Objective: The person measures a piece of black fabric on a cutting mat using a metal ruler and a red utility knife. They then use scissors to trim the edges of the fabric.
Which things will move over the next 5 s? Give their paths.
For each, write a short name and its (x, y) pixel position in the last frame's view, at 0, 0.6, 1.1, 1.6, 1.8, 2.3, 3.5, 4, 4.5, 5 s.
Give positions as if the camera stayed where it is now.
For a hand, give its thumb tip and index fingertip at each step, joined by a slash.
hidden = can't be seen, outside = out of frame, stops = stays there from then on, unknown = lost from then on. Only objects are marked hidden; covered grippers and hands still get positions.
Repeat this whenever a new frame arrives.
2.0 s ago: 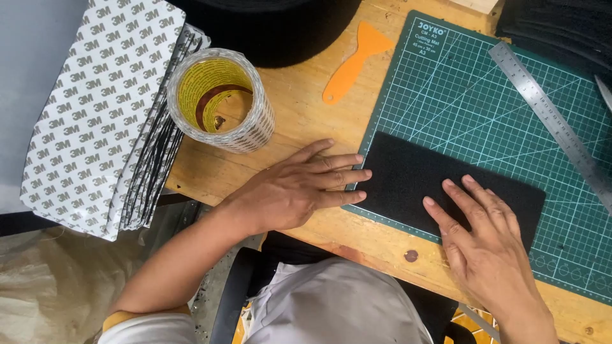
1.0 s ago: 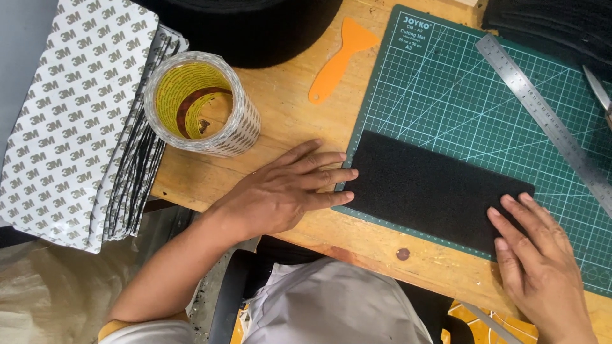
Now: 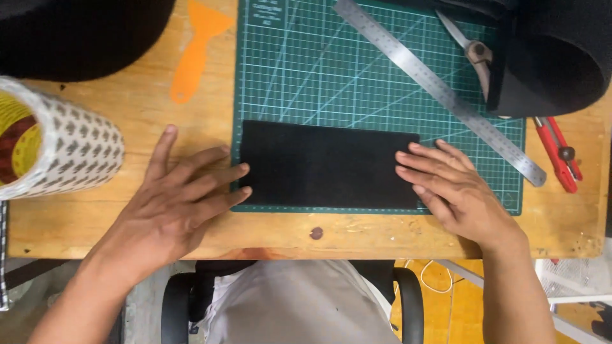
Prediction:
left hand: (226, 208)/(248, 193) (234, 208)/(253, 195) (233, 205)/(255, 195) (231, 198)/(254, 192) (233, 204)/(252, 194) (234, 212)/(252, 195) (228, 206)/(245, 196) (221, 205)/(246, 195) (214, 211)/(246, 194) (231, 202)/(243, 194)

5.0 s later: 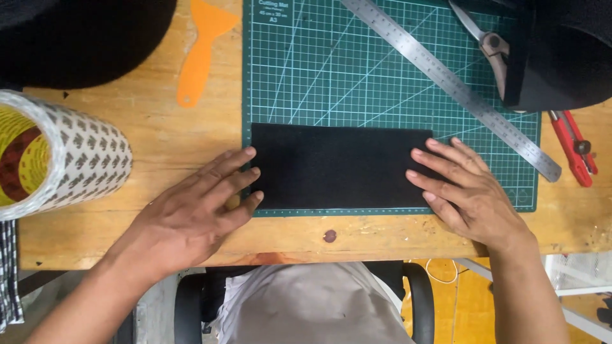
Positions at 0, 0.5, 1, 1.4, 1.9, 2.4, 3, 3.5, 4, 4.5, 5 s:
left hand: (243, 209)/(255, 200) (241, 210)/(255, 196) (240, 213)/(257, 197) (233, 213)/(257, 199) (249, 219)/(247, 217) (273, 223)/(308, 178) (309, 211)/(308, 171) (321, 209)/(305, 193) (347, 208)/(352, 167) (360, 206)/(354, 184) (370, 187)/(361, 178)

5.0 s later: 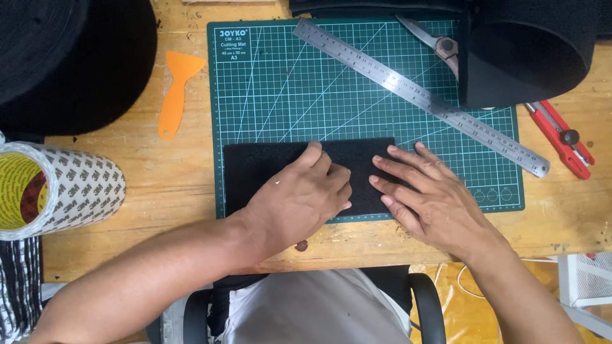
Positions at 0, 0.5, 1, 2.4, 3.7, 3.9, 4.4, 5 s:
metal ruler: (420, 97) (420, 97) (420, 97) (409, 95) (413, 149) (403, 160) (382, 178) (379, 181)
left hand: (331, 196)/(325, 189) (347, 204)/(355, 182) (346, 200)/(366, 171) (349, 204)/(380, 189) (348, 203)/(382, 190) (347, 204)/(384, 188) (347, 205)/(377, 191) (346, 208)/(376, 190)
right hand: (383, 200)/(368, 182) (383, 201)/(368, 180) (386, 200)/(368, 179) (474, 154)/(490, 127) (473, 216)/(459, 212) (444, 249)/(439, 205) (386, 263)/(403, 222) (377, 262)/(392, 223)

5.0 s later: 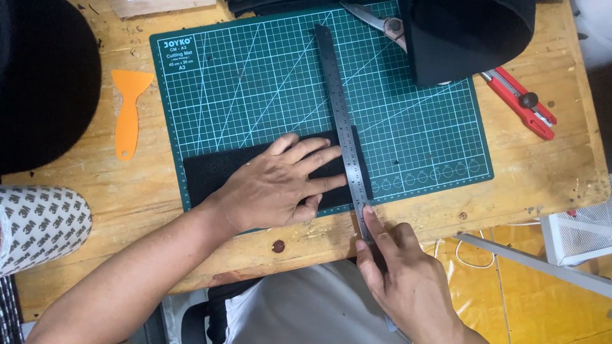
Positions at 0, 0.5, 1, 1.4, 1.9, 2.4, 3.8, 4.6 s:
left hand: (320, 202)/(347, 179) (321, 200)/(348, 178) (321, 199)/(349, 169) stops

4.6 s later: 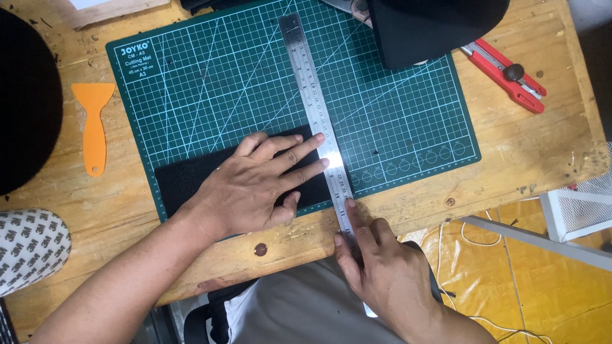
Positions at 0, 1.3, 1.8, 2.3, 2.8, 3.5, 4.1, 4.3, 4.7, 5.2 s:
left hand: (300, 195)/(326, 161) (300, 195)/(327, 163) (300, 196)/(327, 162) (301, 195)/(327, 161) (300, 194)/(327, 162) (300, 194)/(327, 162) (299, 194)/(328, 162) (299, 195)/(327, 161) (310, 197)/(327, 162) (342, 189)/(327, 163)
right hand: (337, 241)/(352, 201) (336, 240)/(353, 201) (342, 240)/(337, 206) stops

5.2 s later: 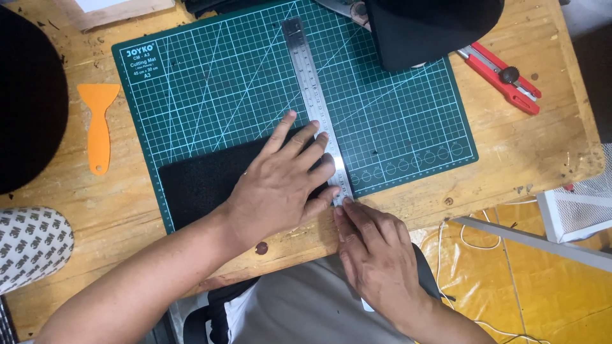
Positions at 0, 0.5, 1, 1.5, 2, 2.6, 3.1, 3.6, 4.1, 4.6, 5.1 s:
red utility knife: (499, 76) (499, 76) (499, 76) (499, 76) (499, 76) (497, 70) (511, 124) (397, 203) (387, 209) (358, 199) (351, 196)
left hand: (341, 188)/(326, 163) (347, 197)/(332, 144) (343, 197)/(331, 146) (342, 195)/(333, 144) (346, 196)/(331, 145) (343, 196)/(328, 151) stops
right hand: (343, 236)/(337, 210) (348, 239)/(337, 207) (348, 237)/(338, 206) (346, 239)/(337, 207) (349, 237)/(341, 209) (486, 98)/(501, 66) (530, 138)/(525, 111) (398, 229)/(409, 185) (390, 234)/(398, 189) (362, 225)/(361, 180) (357, 220)/(356, 176)

